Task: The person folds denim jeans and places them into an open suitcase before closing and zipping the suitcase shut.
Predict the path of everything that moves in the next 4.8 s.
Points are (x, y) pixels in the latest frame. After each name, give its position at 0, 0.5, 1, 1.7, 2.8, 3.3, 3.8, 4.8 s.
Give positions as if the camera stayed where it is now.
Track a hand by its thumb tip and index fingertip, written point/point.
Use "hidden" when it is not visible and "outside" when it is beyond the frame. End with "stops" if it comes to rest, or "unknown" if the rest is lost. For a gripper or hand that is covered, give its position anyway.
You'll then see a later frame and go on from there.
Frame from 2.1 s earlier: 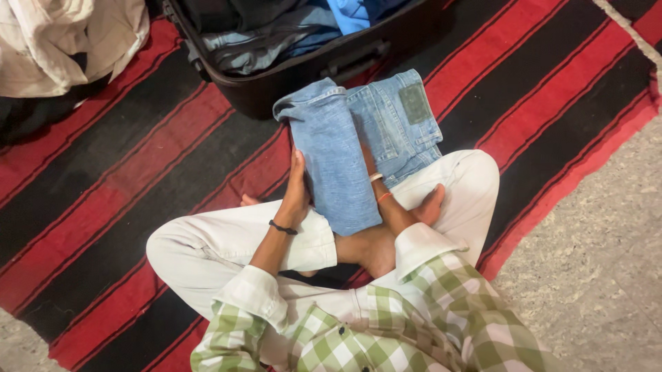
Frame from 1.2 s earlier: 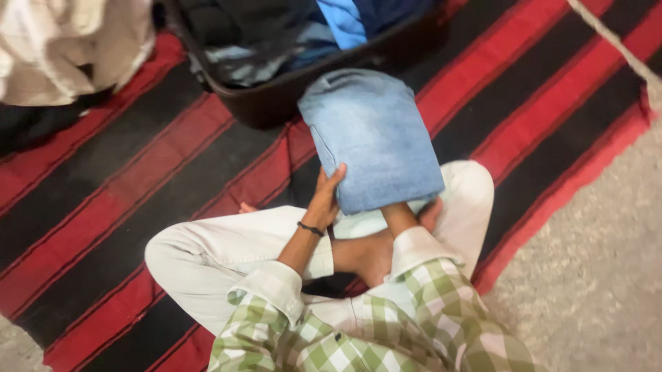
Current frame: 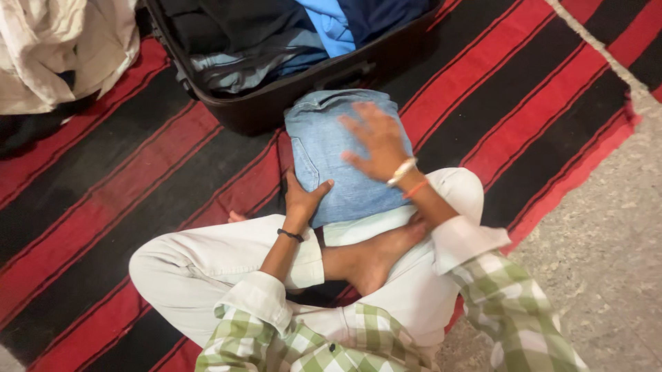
left hand: (331, 183)/(292, 165) (332, 189)/(303, 173) (336, 192)/(296, 172) (337, 191)/(295, 173) (335, 191)/(298, 171) (327, 181)/(306, 172) (318, 175)/(319, 165) (301, 170)/(309, 159)
right hand: (348, 150)/(352, 116) (308, 161)/(305, 127) (299, 165)/(302, 126) (300, 164)/(302, 129) (304, 167)/(304, 131) (379, 138)/(382, 123) (387, 136)/(390, 131) (382, 150)/(376, 145)

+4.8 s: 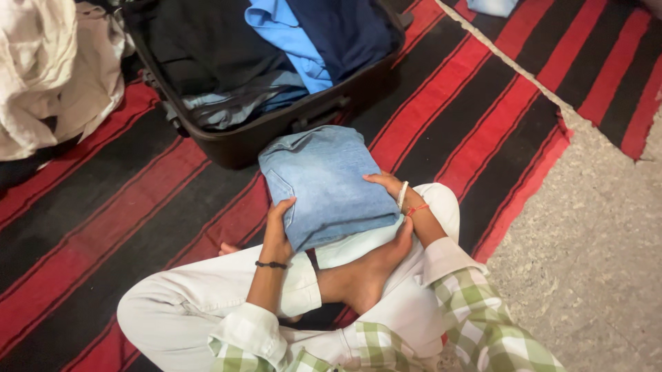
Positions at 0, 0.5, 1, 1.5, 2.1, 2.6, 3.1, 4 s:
light blue denim jeans: (327, 187) (328, 187) (336, 192) (345, 213) stops
left hand: (291, 199)/(297, 189) (304, 205)/(293, 194) (307, 215)/(285, 199) (298, 204)/(278, 185) (296, 161)/(290, 164) (290, 158)/(289, 164) (317, 159)/(304, 166) (311, 157)/(306, 156)
right hand: (366, 176)/(358, 171) (365, 179)/(362, 166) (385, 185)/(380, 153) (429, 187)/(432, 173) (331, 296)/(303, 255) (334, 268)/(305, 256) (334, 273)/(304, 256) (330, 280)/(307, 253)

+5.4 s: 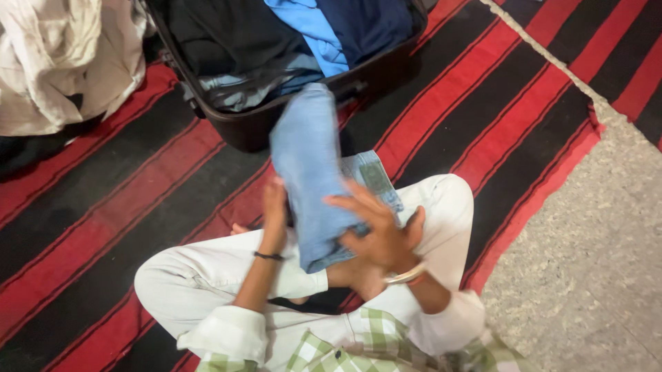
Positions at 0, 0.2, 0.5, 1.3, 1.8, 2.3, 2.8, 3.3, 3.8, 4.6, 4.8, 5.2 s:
light blue denim jeans: (324, 184) (292, 189) (280, 204) (288, 207) (317, 173) (317, 173) (359, 153) (366, 146) (361, 151) (359, 160) (365, 162) (348, 167)
left hand: (267, 183)/(242, 190) (217, 174)/(229, 177) (174, 182)/(207, 176) (216, 238)/(204, 208) (257, 203)/(233, 178) (262, 213)/(240, 173) (361, 182)/(335, 130) (401, 179)/(390, 158) (327, 167)/(305, 153) (326, 174)/(321, 162) (331, 180)/(319, 165) (328, 182)/(302, 169)
right hand: (345, 233)/(332, 198) (296, 252)/(279, 220) (342, 195)/(346, 169) (371, 171)/(372, 153) (396, 138)/(401, 113) (397, 158)/(394, 131) (399, 156)/(396, 129) (403, 139)/(404, 127) (417, 125)/(393, 135) (389, 147)/(389, 137) (398, 149)/(395, 136) (388, 156)/(385, 141)

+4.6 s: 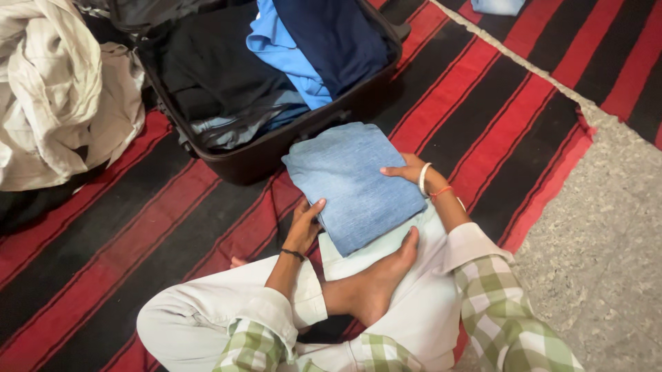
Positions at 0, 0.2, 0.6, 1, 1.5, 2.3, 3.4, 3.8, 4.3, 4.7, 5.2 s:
light blue denim jeans: (355, 186) (361, 187) (345, 193) (345, 195) (344, 194) (342, 194) (342, 196) (343, 190) (349, 178) (261, 74) (234, 62)
left hand: (323, 202)/(319, 191) (328, 208)/(317, 193) (326, 209)/(301, 199) (330, 217)/(316, 200) (329, 215)/(306, 198) (331, 223)/(316, 205) (330, 225)/(309, 203) (328, 221)/(306, 193) (320, 219)/(292, 179) (240, 119)/(195, 85) (227, 108)/(181, 83)
right hand: (383, 171)/(383, 162) (392, 173)/(388, 160) (384, 180)/(380, 165) (380, 184)/(380, 162) (378, 192)/(378, 160) (375, 193)/(375, 166) (374, 194)/(373, 169) (379, 190)/(375, 162) (408, 178)/(395, 159) (321, 76)/(319, 36) (285, 64)/(288, 29)

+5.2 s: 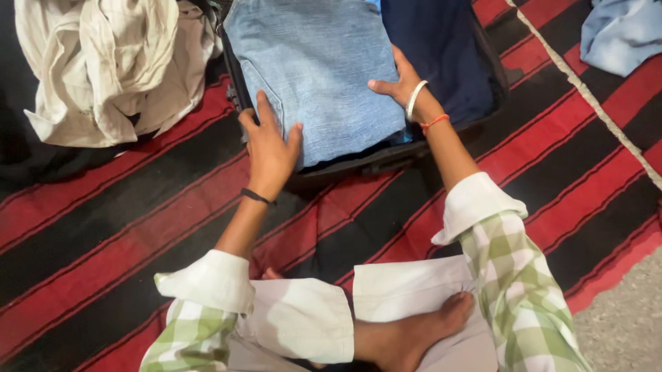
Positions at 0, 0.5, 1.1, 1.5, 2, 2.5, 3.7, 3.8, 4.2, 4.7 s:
light blue denim jeans: (316, 75) (325, 83) (309, 91) (314, 88) (317, 93) (314, 92) (315, 78) (311, 74) (311, 81) (310, 81)
left hand: (298, 127)/(256, 91) (294, 46)/outside (301, 67)/(276, 17) (303, 67)/(283, 20) (306, 76)/(288, 23) (305, 72)/(286, 19) (302, 136)/(307, 72) stops
right hand: (368, 86)/(380, 46) (395, 32)/(405, 10) (314, 74)/(314, 24) (306, 76)/(303, 33) (310, 88)/(307, 42) (308, 85)/(306, 39) (327, 132)/(313, 66) stops

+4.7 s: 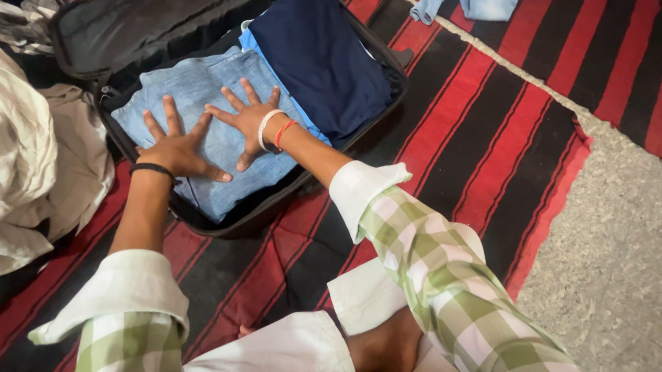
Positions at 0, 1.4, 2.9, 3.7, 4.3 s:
light blue denim jeans: (207, 130) (229, 134) (187, 124) stops
left hand: (227, 188)/(207, 115) (240, 183)/(219, 107) (286, 268)/(277, 250) (292, 277)/(285, 265) (293, 280)/(286, 264)
right hand: (248, 176)/(206, 110) (258, 172)/(218, 106) (314, 257)/(302, 226) (319, 252)/(315, 236) (320, 252)/(316, 236)

